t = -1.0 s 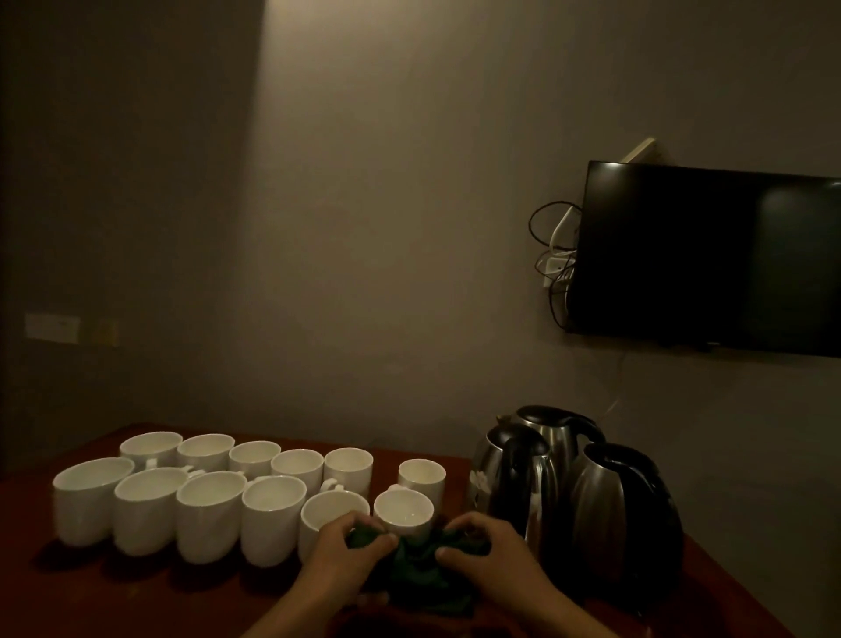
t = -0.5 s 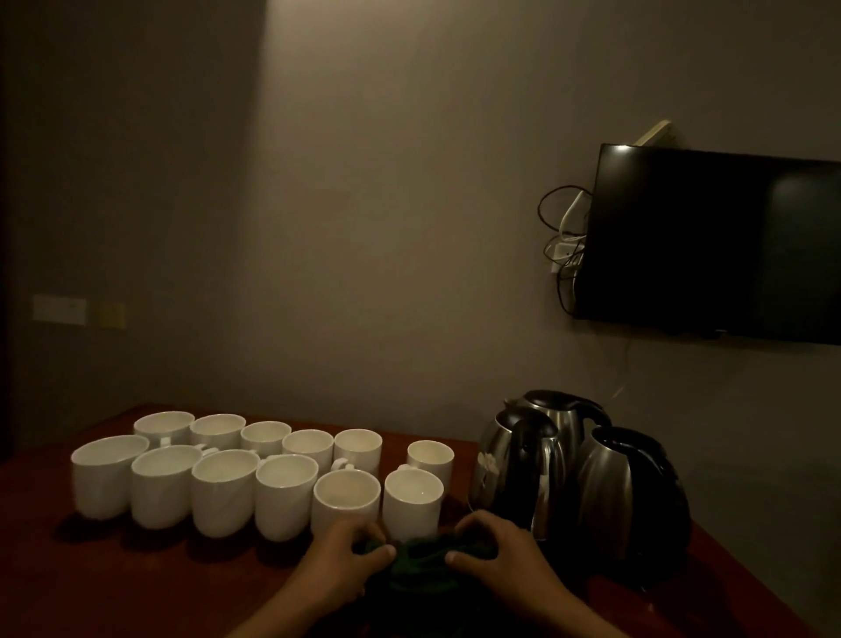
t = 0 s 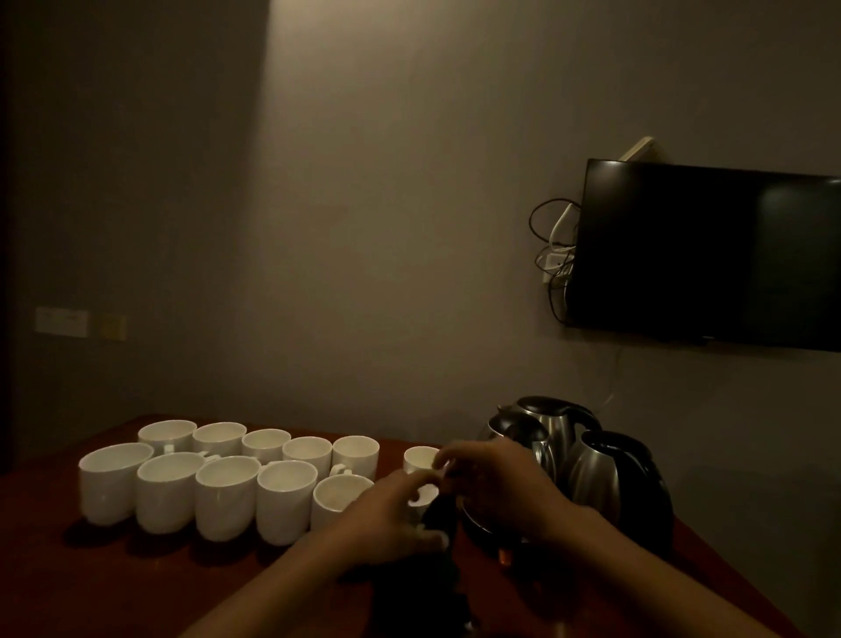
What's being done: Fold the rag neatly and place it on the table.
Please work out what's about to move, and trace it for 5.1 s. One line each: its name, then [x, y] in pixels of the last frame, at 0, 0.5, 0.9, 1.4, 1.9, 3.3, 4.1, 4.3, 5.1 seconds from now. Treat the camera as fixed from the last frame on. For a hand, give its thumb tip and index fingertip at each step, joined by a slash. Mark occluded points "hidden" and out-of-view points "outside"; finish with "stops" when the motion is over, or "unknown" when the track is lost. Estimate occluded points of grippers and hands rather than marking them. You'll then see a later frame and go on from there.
dark green rag: [423, 579] [445, 494] [427, 475] [454, 476] [470, 459] [467, 458] [482, 444] [490, 451] [483, 463]
left hand: [444, 531]/[447, 481] [443, 413]/[446, 392] [417, 349]/[431, 350] [412, 359]/[423, 353] [425, 324]/[439, 318] [476, 328]/[472, 305] [458, 343]/[454, 331] [448, 354]/[447, 346] [450, 364]/[454, 350]
right hand: [447, 483]/[433, 464] [492, 340]/[491, 332] [520, 378]/[498, 352] [540, 357]/[526, 345] [531, 320]/[520, 302] [497, 326]/[505, 291] [516, 314]/[517, 288] [514, 322]/[513, 304] [534, 361]/[533, 340]

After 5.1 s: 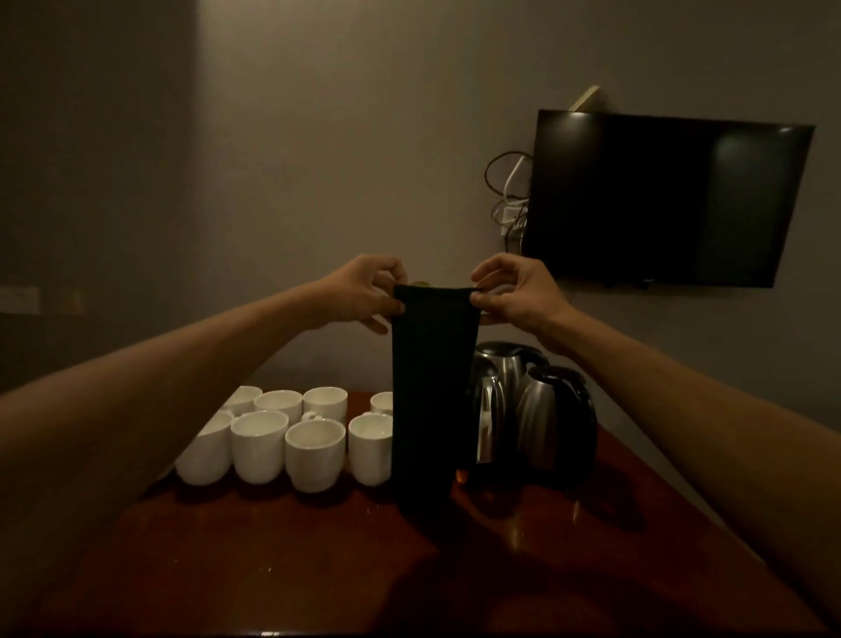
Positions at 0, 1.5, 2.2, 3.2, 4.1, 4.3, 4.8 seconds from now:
dark green rag: [431, 392] [435, 524] [428, 538] [434, 526] [429, 532] [431, 534] [423, 532]
left hand: [398, 307]/[402, 295] [400, 475]/[409, 454] [397, 574]/[418, 535] [395, 533]/[409, 532] [391, 500]/[392, 501] [402, 501]/[406, 489] [384, 549]/[404, 520]
right hand: [474, 300]/[473, 282] [460, 459]/[455, 445] [450, 573]/[452, 556] [472, 550]/[466, 549] [455, 497]/[456, 489] [454, 507]/[460, 501] [462, 548]/[452, 528]

